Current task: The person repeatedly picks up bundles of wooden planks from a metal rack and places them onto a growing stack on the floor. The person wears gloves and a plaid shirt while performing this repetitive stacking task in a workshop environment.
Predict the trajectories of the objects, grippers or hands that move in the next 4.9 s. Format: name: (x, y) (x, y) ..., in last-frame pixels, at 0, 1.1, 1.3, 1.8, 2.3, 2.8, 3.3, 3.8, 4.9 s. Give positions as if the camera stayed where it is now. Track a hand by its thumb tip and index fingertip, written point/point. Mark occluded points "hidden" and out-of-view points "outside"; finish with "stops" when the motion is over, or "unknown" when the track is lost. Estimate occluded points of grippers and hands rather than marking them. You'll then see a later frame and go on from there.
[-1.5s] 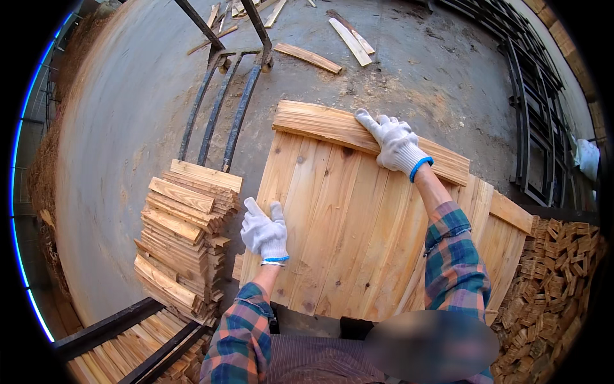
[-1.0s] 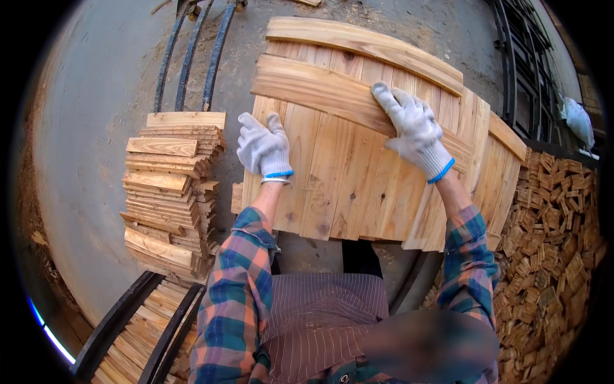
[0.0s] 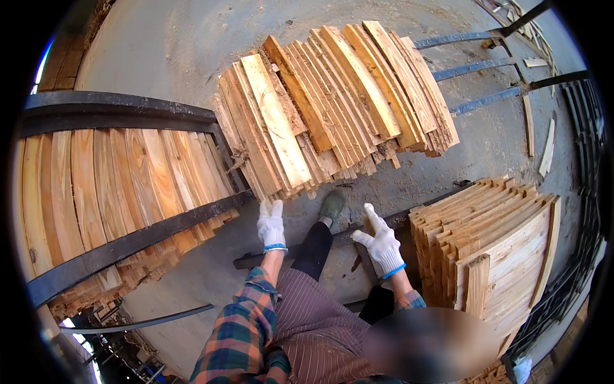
thick bundle of wooden planks: (269, 125) (261, 125) (266, 130) (264, 128) (266, 126) (273, 117) (294, 190) (363, 197) (550, 329)
left hand: (279, 202)/(265, 199) (256, 193)/(260, 195) (262, 202)/(283, 205) (266, 196)/(283, 188) (273, 196)/(287, 193) (280, 170)/(293, 172) (274, 229)/(289, 227) (312, 225)/(320, 208) (535, 336)/(550, 303)
right hand: (355, 236)/(369, 205) (278, 168)/(298, 149) (278, 163)/(296, 147) (278, 165)/(294, 150) (285, 166)/(302, 148) (306, 137)/(311, 133) (338, 240)/(327, 231) (377, 256)/(376, 203) (533, 342)/(527, 322)

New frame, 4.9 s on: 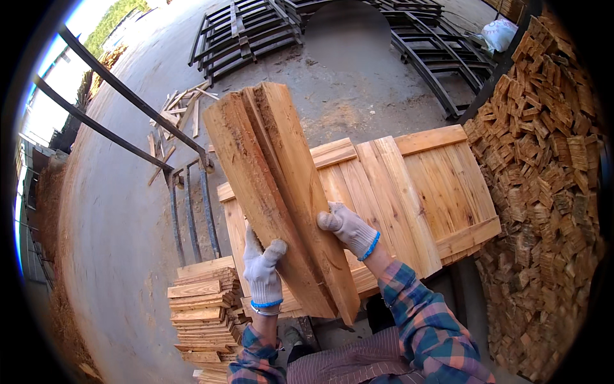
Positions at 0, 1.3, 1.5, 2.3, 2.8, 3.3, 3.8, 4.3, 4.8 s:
thick bundle of wooden planks: (283, 197) (449, 192) (453, 192) (432, 190) (431, 191) (436, 189) (431, 196) (444, 185) (444, 185)
thin bundle of wooden planks: hidden (360, 204) (360, 204) (360, 204) (360, 204) (360, 204) (360, 204) (360, 204) (405, 239)
left hand: (281, 245)/(257, 217) (429, 199)/(415, 191) (438, 206)/(419, 190) (388, 182)/(375, 163) (386, 184)/(374, 166) (386, 185)/(373, 166) (388, 185)/(374, 165) (357, 180)/(328, 155) (266, 224)/(250, 205)
right hand: (315, 217)/(313, 220) (468, 185)/(462, 182) (473, 184)/(469, 180) (445, 192)/(461, 169) (443, 194)/(459, 170) (456, 190)/(469, 164) (473, 175)/(476, 166) (387, 211)/(402, 187) (386, 240)/(418, 215)

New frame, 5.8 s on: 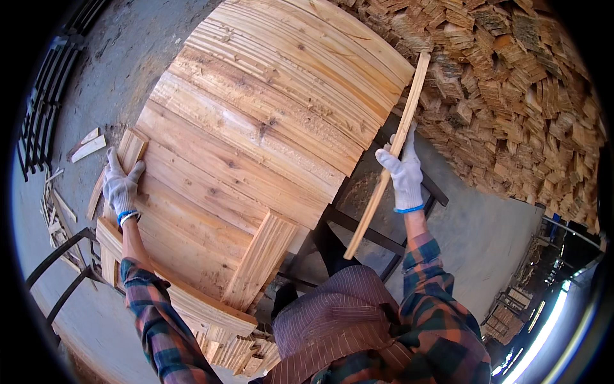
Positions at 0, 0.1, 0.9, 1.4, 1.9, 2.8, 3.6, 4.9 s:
thin bundle of wooden planks: (393, 156) (376, 130) (344, 136) (332, 151) (332, 151) (332, 151) (332, 151) hidden
small bundle of pale planks: (173, 286) (173, 286) (172, 281) (177, 271) (193, 226) (189, 234) (168, 281) hidden
left hand: (139, 163)/(111, 149) (133, 167)/(103, 155) (179, 291)/(170, 294) (175, 299)/(175, 284) (197, 308)/(180, 300) (176, 277)/(167, 281) (163, 301)/(161, 300) (257, 353)/(267, 358)
right hand: (379, 154)/(410, 126) (371, 167)/(390, 108) (347, 139)/(309, 142) (170, 293)/(148, 244) (185, 241)/(168, 197) (199, 239)/(184, 200) (174, 275)/(157, 251) (257, 347)/(246, 346)

